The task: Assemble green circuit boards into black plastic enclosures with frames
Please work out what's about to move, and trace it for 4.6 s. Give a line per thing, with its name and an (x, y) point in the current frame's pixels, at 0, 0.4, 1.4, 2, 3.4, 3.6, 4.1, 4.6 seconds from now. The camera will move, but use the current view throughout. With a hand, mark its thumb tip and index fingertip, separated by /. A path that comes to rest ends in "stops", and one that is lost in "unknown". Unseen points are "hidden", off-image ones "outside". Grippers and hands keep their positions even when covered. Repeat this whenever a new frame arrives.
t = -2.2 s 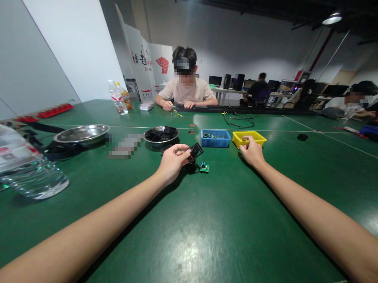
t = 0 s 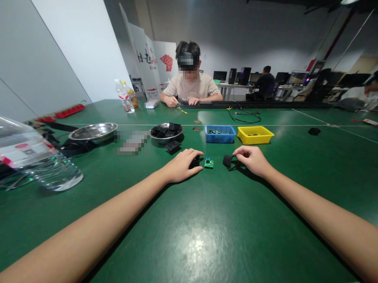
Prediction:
black square cover plate: (227, 161) (228, 159) (220, 170) (219, 165) (220, 161) (219, 161) (223, 164) (226, 169)
left hand: (203, 168)/(204, 157) (202, 168)/(203, 157) (206, 171)/(207, 160) (206, 167)/(206, 163) (196, 165)/(197, 158) stops
right hand: (235, 156)/(233, 157) (236, 153)/(233, 155) (238, 156)/(235, 153) (223, 170)/(218, 168) (226, 163)/(223, 157) (226, 168)/(219, 160) (229, 162)/(223, 164) (229, 163)/(224, 165)

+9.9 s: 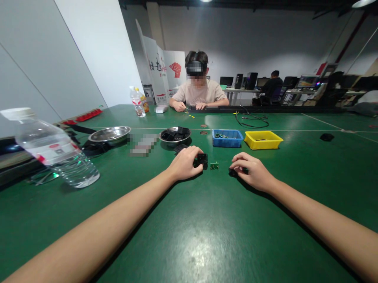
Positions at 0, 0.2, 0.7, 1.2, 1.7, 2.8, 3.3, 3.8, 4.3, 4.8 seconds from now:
left hand: (201, 165)/(202, 158) (200, 165)/(202, 158) (199, 167)/(198, 161) (212, 170)/(214, 165) (211, 170)/(208, 168) (214, 169)/(212, 166) (215, 175)/(216, 171) (214, 172)/(216, 168) (205, 170)/(205, 161) (202, 168)/(202, 162)
right hand: (237, 169)/(231, 171) (237, 170)/(232, 172) (237, 166)/(233, 169) (245, 161)/(240, 164) (248, 167)/(244, 166) (250, 164)/(243, 162) (239, 175)/(230, 172) (237, 174)/(230, 169) (246, 168)/(242, 160) (247, 168)/(241, 161)

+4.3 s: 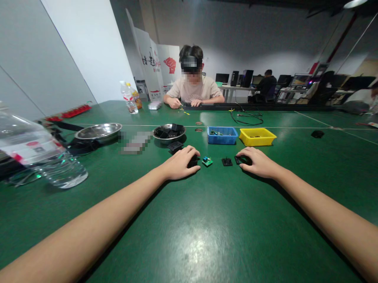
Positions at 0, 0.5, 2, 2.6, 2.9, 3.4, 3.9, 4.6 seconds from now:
left hand: (200, 168)/(200, 159) (197, 166)/(197, 160) (200, 166)/(201, 157) (197, 167)/(199, 160) (201, 168)/(207, 154) (205, 172)/(212, 164) (206, 174)/(215, 170) (206, 170)/(212, 164)

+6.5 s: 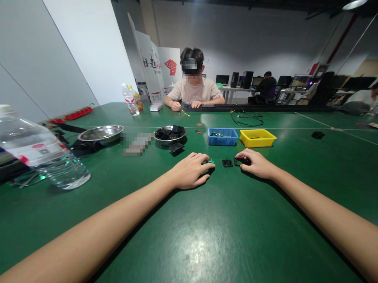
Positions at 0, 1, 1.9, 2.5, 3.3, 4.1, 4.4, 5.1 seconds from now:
left hand: (210, 176)/(215, 167) (195, 168)/(195, 160) stops

